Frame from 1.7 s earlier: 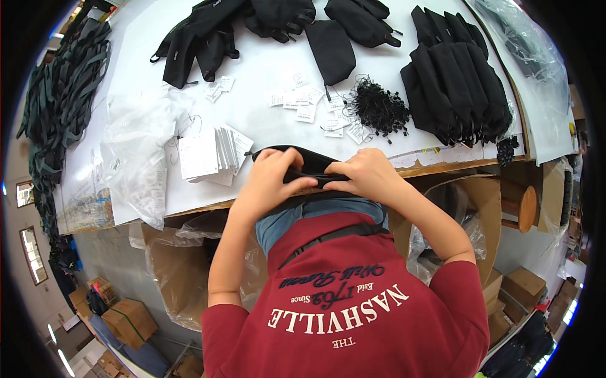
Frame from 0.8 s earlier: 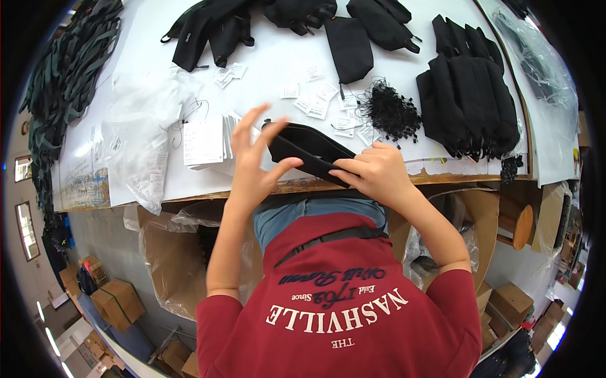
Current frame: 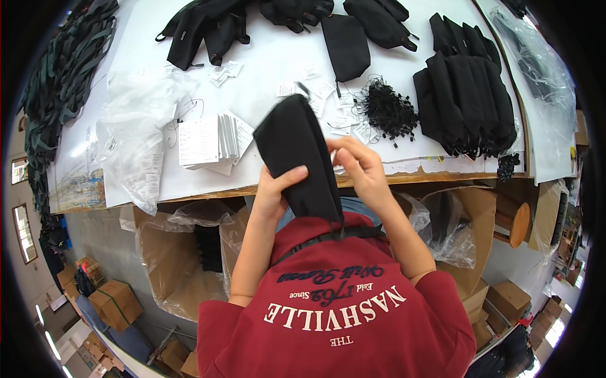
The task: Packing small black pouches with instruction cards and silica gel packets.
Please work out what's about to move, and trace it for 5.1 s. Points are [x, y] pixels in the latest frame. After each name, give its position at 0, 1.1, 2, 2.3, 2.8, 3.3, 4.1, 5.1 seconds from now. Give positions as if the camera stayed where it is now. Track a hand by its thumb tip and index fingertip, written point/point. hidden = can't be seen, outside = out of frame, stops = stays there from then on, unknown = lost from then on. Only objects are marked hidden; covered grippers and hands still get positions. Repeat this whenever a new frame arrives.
black zippered pouch: [298, 159] [273, 140] [266, 140] [296, 152] [306, 177] [511, 90] [501, 97] [507, 94]
printed instruction card: [198, 143] [198, 143] [198, 143] [198, 143] [198, 143] [198, 143] [193, 141] [274, 165]
left hand: [300, 168]/[297, 149] [259, 134]/[276, 128] [256, 133]/[270, 128] [261, 152]/[269, 137] [273, 186]/[268, 165] [217, 159]/[212, 140] [190, 151]/[176, 143] [258, 165]/[242, 143]
right hand: [335, 152]/[324, 146] [317, 200]/[316, 193] [310, 186]/[312, 156] [327, 174]/[315, 148] [348, 180]/[345, 155] [515, 133]/[526, 125] [505, 131]/[510, 105] [337, 130]/[342, 127]

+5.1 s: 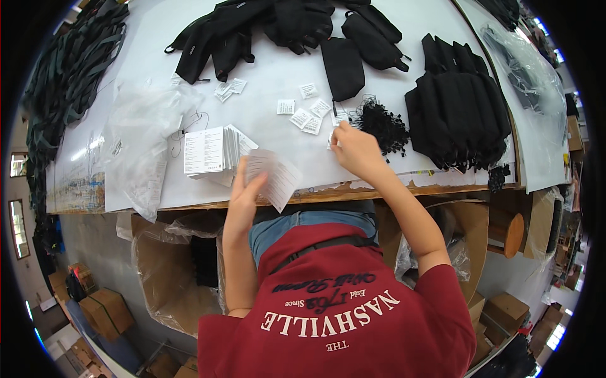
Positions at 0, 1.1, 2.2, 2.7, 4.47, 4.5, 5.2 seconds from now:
black zippered pouch: [343, 68] [343, 68] [343, 68] [343, 68] [298, 139] [297, 139] [293, 142]
printed instruction card: [274, 178] [300, 182] [309, 216] [338, 181] hidden hidden [316, 183]
black tag string: [337, 121] [324, 172] [319, 195] [352, 176] hidden hidden [318, 194]
left hand: [259, 175]/[244, 155] [311, 185]/[302, 178] [317, 196]/[315, 196] [341, 106]/[333, 92] [304, 188]/[304, 184] [302, 188]/[303, 184] [310, 197]/[308, 195]
right hand: [334, 146]/[339, 143] [331, 176]/[334, 171] [324, 201]/[325, 195] [350, 185]/[352, 185] [319, 188]/[319, 183] [320, 188]/[319, 183] [327, 196]/[325, 183]

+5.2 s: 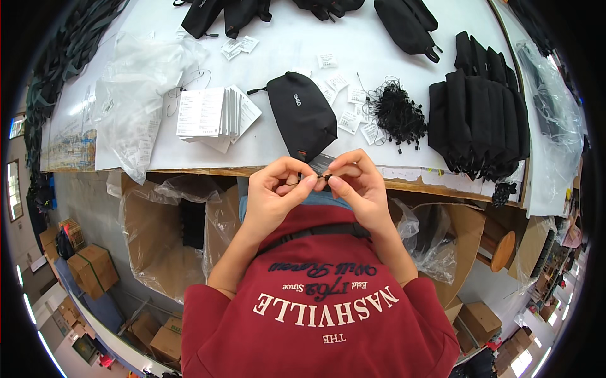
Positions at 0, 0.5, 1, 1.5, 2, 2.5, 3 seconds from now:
black zippered pouch: [302, 114] [302, 116] [302, 116] [303, 119] [304, 117] [315, 149] [310, 162]
left hand: [312, 179]/[310, 177] [312, 185]/[310, 183] [312, 183]/[311, 181] [314, 190]/[310, 184] [335, 219]/[333, 214] [302, 165]/[311, 153] [302, 175]/[311, 163]
right hand: [332, 181]/[331, 166] [328, 184]/[333, 171] [328, 183]/[333, 168] [326, 186]/[328, 171] [307, 150]/[313, 123] [335, 154]/[333, 145] [327, 163]/[324, 156]

